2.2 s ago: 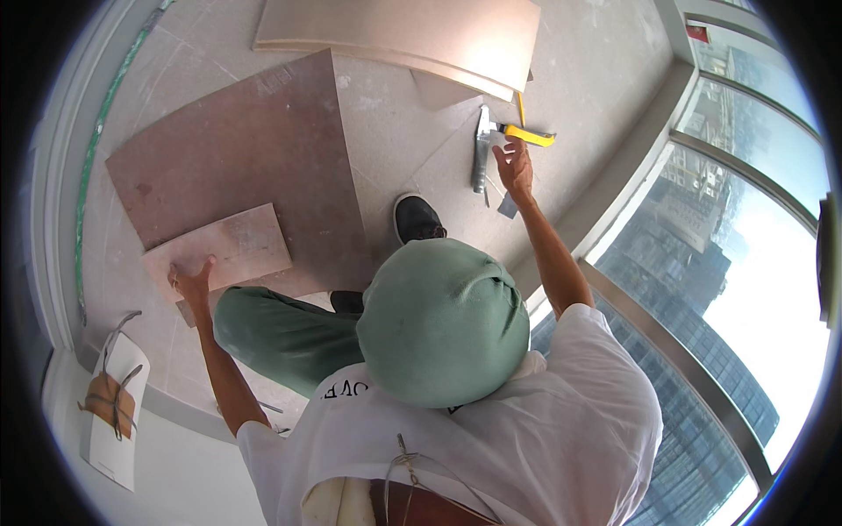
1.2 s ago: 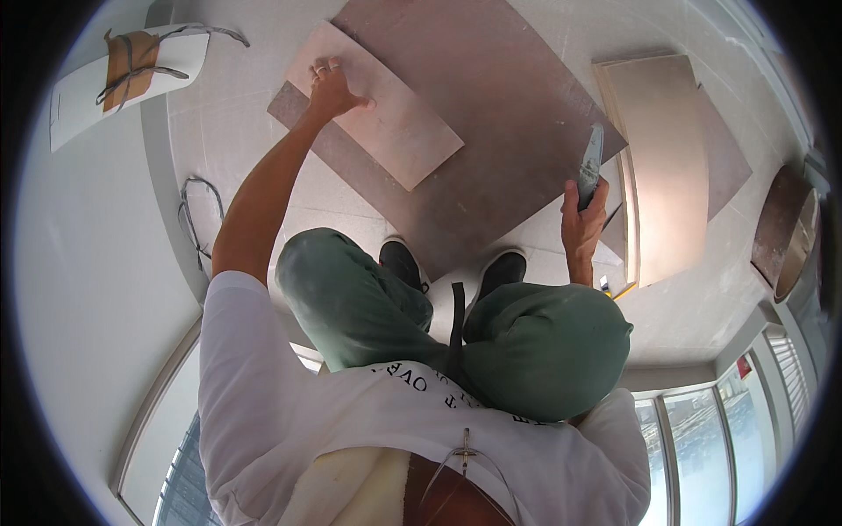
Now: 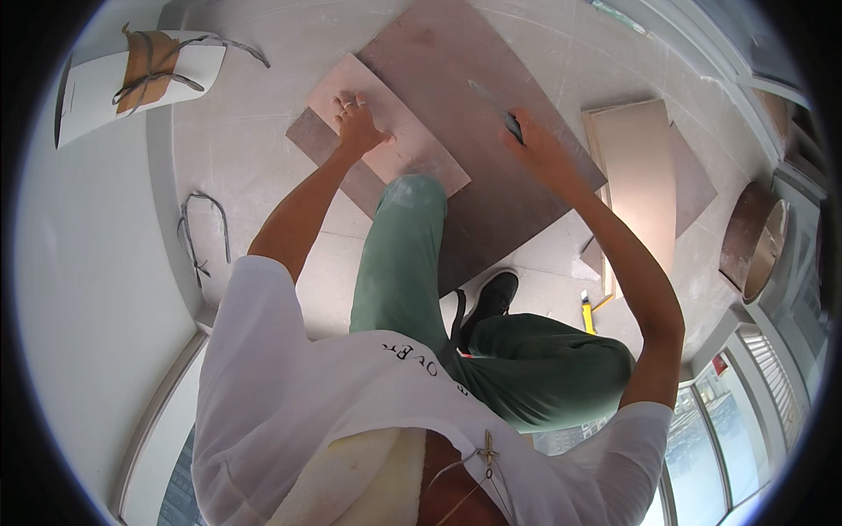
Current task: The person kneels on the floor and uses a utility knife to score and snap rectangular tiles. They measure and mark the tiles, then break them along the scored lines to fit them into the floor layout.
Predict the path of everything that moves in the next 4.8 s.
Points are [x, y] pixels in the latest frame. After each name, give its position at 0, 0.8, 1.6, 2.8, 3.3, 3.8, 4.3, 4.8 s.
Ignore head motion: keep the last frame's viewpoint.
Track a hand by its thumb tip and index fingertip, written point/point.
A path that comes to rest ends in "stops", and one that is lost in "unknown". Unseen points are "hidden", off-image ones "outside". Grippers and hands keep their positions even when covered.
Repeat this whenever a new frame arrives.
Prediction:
grey utility knife: [503, 116] [384, 77] [376, 78] [464, 174] [384, 78] [379, 77] [456, 163] [443, 130]
left hand: [390, 139]/[357, 93] [340, 59]/[339, 43] stops
right hand: [506, 132]/[514, 117] [391, 90]/[402, 88] [383, 93]/[391, 91] [464, 182]/[471, 177] [388, 89]/[401, 90] [387, 94]/[397, 90] [460, 174]/[467, 168] [447, 145]/[456, 145]

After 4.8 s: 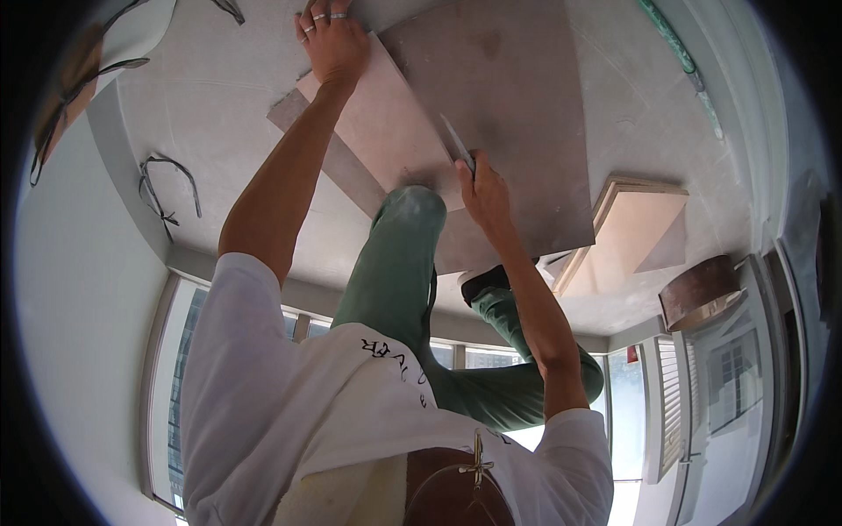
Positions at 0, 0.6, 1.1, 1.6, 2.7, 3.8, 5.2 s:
grey utility knife: [460, 147] [408, 62] [406, 62] [401, 63] [425, 84] [470, 184] [511, 217]
large brown sheet: [474, 116] [474, 116] [474, 116] [474, 116] [474, 116] [474, 116] [473, 162]
right hand: [459, 168]/[468, 162] [410, 82]/[427, 82] [408, 82]/[423, 81] [403, 85]/[420, 81] [425, 101]/[439, 99] [469, 198]/[479, 191] [520, 183]/[525, 174]

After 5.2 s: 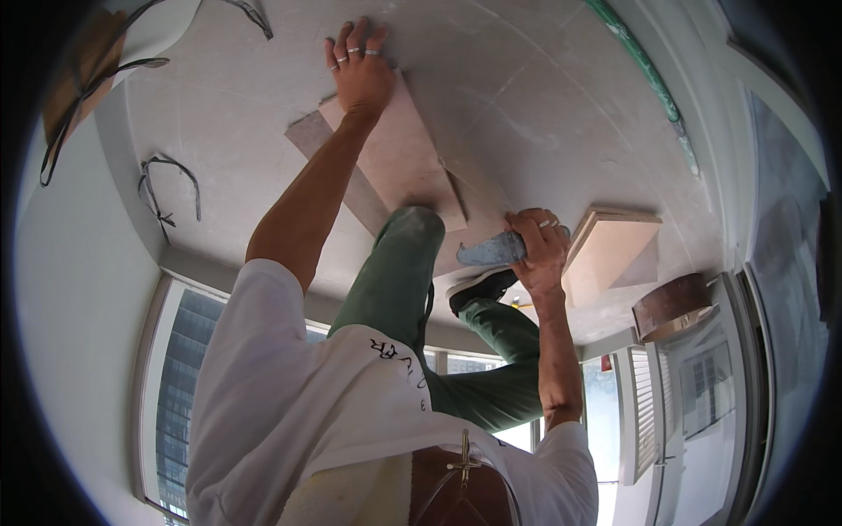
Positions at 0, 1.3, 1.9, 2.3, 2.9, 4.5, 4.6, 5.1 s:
grey utility knife: [507, 247] [417, 95] [447, 156] [463, 205] [583, 111] [458, 225] [468, 237] [486, 253]
small light rectangular board: [397, 155] [397, 155] [397, 155] [397, 155] [397, 155] [404, 177] [414, 197] [438, 233]
large brown sheet: [476, 197] [480, 157] [480, 157] [480, 157] [482, 157] [482, 179] stops
left hand: [376, 57]/[385, 28] [379, 58]/[386, 27] [372, 52]/[379, 22] [374, 55]/[382, 26] [375, 55]/[384, 27] [364, 56]/[343, 27] [357, 74]/[337, 40] [413, 150]/[399, 113]
right hand: [516, 219]/[521, 213] [419, 113]/[430, 114] [442, 166]/[452, 168] [464, 217]/[471, 215] [557, 130]/[567, 138] [450, 225]/[454, 212] [455, 240]/[457, 228] [478, 256]/[479, 251]

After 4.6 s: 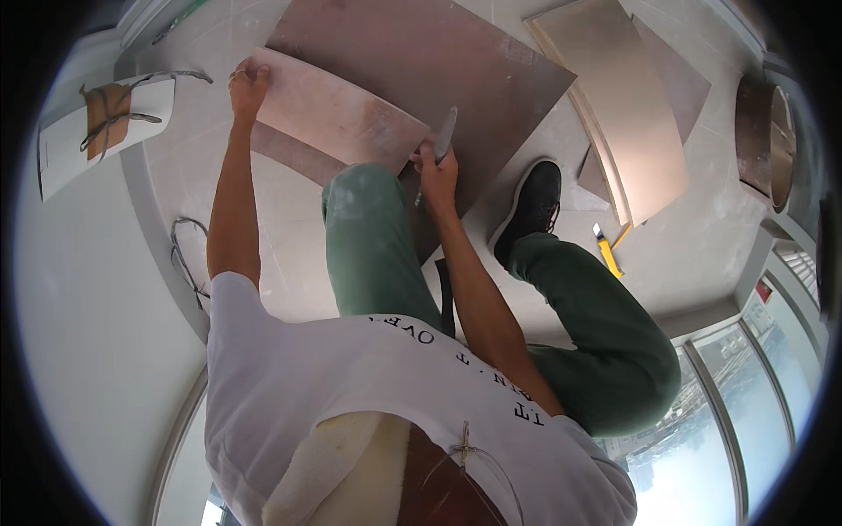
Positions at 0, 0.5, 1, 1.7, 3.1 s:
grey utility knife: [443, 139] [502, 169] [498, 184] [505, 188] [507, 185]
small light rectangular board: [339, 113] [402, 150] [403, 160] [410, 151] [410, 149]
left hand: [265, 68]/[248, 62] [341, 99]/[314, 81] [336, 111]/[318, 92] [340, 104]/[324, 84] [337, 108]/[328, 86]
right hand: [426, 147]/[427, 139] [493, 176]/[495, 175] [483, 185]/[487, 184] [489, 183]/[491, 180] [492, 181]/[493, 179]

